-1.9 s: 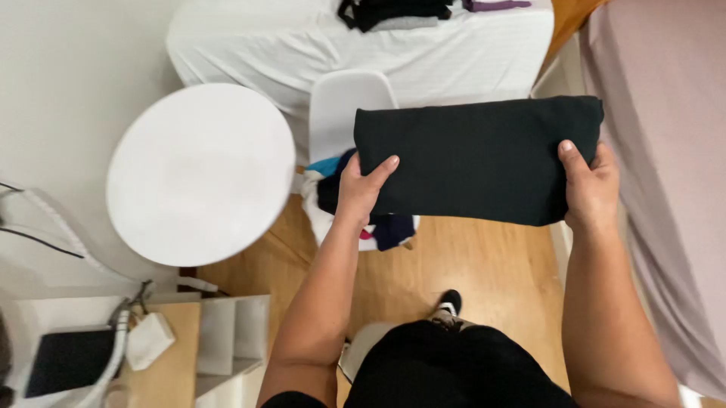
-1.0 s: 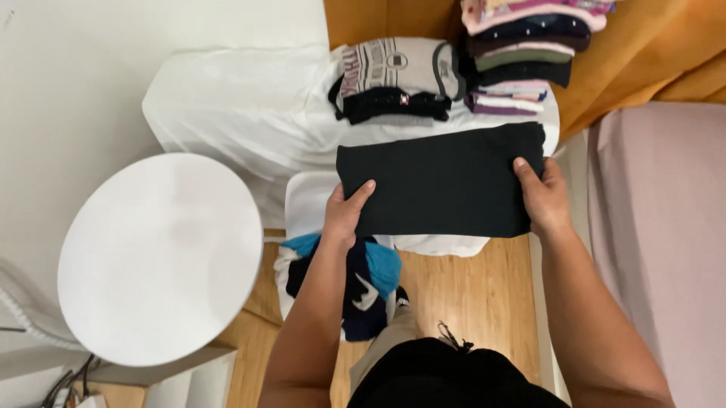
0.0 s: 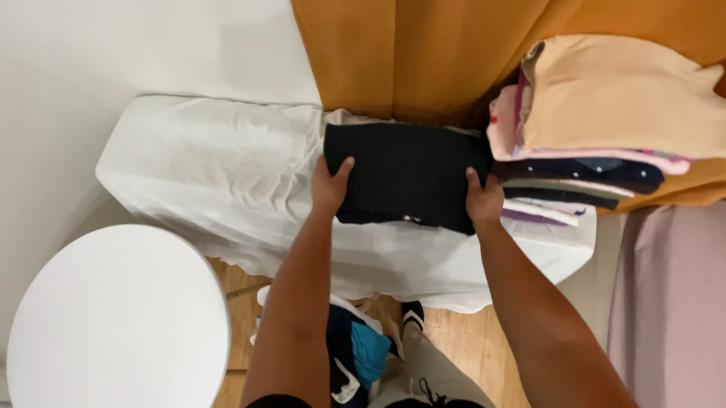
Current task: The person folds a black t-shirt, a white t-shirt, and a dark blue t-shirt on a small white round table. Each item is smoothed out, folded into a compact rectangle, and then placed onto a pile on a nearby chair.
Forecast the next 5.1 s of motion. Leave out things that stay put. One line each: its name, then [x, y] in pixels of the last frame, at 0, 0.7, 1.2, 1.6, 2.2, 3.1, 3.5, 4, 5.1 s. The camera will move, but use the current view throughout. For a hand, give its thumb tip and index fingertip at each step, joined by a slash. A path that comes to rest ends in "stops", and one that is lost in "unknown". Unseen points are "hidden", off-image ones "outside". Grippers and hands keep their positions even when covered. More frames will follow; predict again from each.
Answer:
plain dark folded garment: [406, 172] [413, 175] [430, 199] [430, 199] hidden hidden hidden hidden hidden
black printed t-shirt: [338, 368] [338, 368] [338, 368] [338, 368] [338, 368] outside outside outside outside
left hand: [349, 158]/[336, 154] [345, 170]/[316, 164] [320, 298]/[309, 287] [326, 391]/[318, 377] outside outside outside outside outside
right hand: [470, 168]/[481, 179] [489, 185]/[497, 183] [447, 280]/[462, 265] [371, 399]/[371, 381] outside outside outside outside outside

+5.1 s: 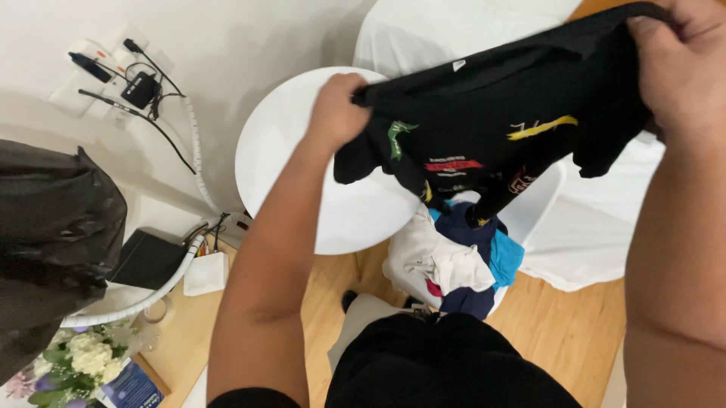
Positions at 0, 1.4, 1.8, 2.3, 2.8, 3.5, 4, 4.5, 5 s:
black printed t-shirt: [488, 125] [343, 122] [342, 125] [352, 142] [347, 158] [350, 144] [349, 134] [357, 148] [344, 155]
left hand: [368, 104]/[368, 83] [291, 187]/[289, 179] [299, 202]/[292, 179] [299, 229]/[306, 212] [305, 249]/[311, 240] [283, 213]/[285, 205] [299, 148]/[294, 135] [325, 195]/[304, 173] [296, 180]/[286, 171]
right hand: [638, 28]/[623, 18] [365, 188]/[376, 181] [393, 196]/[402, 177] [433, 207]/[432, 194] [378, 234]/[377, 211] [457, 188]/[452, 185] [432, 130]/[448, 105] [393, 174]/[404, 153] [374, 173]/[376, 165]

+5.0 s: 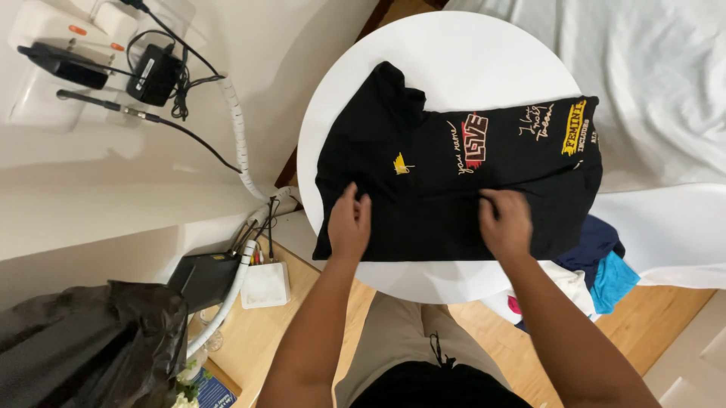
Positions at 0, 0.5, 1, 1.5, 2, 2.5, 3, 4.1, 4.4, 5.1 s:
black printed t-shirt: [451, 181] [451, 174] [455, 171] [449, 173] [452, 178] [448, 191] [452, 200] [460, 201] [456, 191] [454, 202]
left hand: [374, 202]/[357, 184] [366, 200]/[368, 198] [367, 219]/[359, 218] [354, 183]/[345, 166] [362, 110]/[346, 91] [339, 171]/[337, 160] [395, 223]/[397, 200] [478, 205]/[486, 195] [479, 212]/[484, 201] [475, 216]/[469, 172]
right hand: [484, 202]/[487, 189] [414, 181]/[413, 176] [421, 203]/[415, 196] [432, 167]/[428, 161] [426, 121]/[426, 98] [433, 166]/[430, 156] [432, 217]/[421, 200] [624, 184]/[622, 171] [583, 221]/[581, 207] [491, 212]/[527, 188]

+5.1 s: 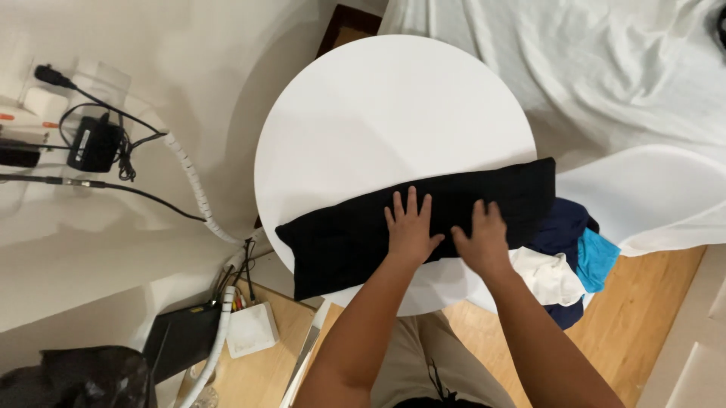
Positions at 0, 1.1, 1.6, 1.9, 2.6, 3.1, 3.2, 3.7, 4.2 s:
black printed t-shirt: [417, 224] [378, 174] [378, 178] [372, 182] [389, 188] [386, 207] [381, 206] [369, 167] [364, 161]
left hand: [440, 235]/[423, 193] [413, 267]/[403, 251] [397, 252]/[383, 239] [382, 272]/[372, 251] [415, 317]/[419, 288] [410, 326]/[415, 306] [404, 314]/[411, 297] [347, 160]/[361, 147] [347, 139]/[347, 126]
right hand: [455, 227]/[485, 196] [413, 220]/[413, 219] [405, 215]/[402, 206] [402, 244]/[393, 232] [448, 327]/[431, 282] [466, 307]/[446, 296] [462, 295]/[442, 282] [406, 149]/[399, 144] [377, 113]/[373, 94]

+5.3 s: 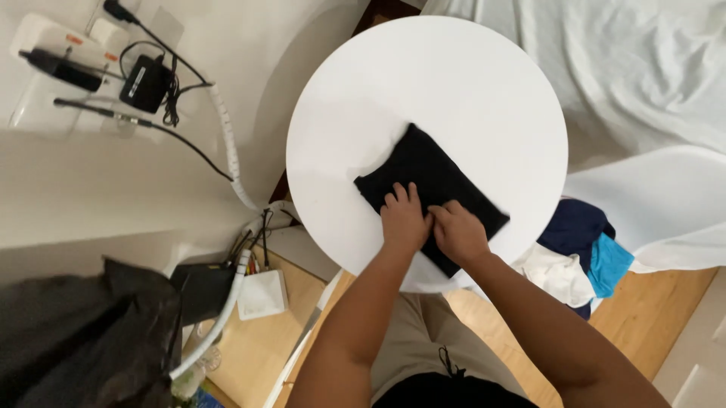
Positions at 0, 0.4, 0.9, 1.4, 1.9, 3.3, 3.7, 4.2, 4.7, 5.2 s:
black printed t-shirt: [431, 195] [440, 225] [435, 259] [443, 345] outside outside outside outside outside outside
left hand: [430, 214]/[410, 182] [407, 250]/[401, 234] [402, 278]/[374, 256] [396, 338]/[399, 298] outside outside outside outside outside outside
right hand: [436, 222]/[429, 209] [475, 247]/[471, 238] [481, 264]/[498, 244] [497, 350]/[498, 321] outside outside outside outside outside outside

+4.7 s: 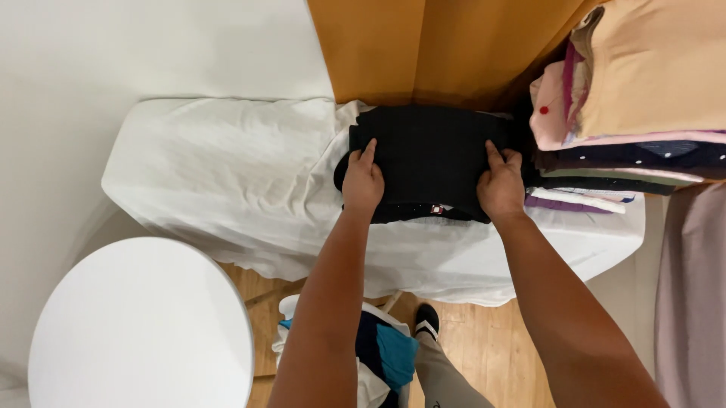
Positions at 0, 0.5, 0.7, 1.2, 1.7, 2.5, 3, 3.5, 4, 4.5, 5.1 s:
white t-shirt: [369, 388] [369, 388] [369, 388] [369, 388] [304, 390] [290, 401] outside outside outside outside outside
left hand: [372, 163]/[373, 140] [346, 193]/[337, 164] [310, 237]/[305, 209] [300, 361]/[300, 337] [330, 405]/[329, 389] outside outside outside outside outside outside
right hand: [491, 173]/[488, 143] [511, 183]/[521, 165] [519, 217]/[528, 207] [416, 340]/[422, 326] [342, 396]/[339, 381] outside/[330, 407] outside outside outside outside outside

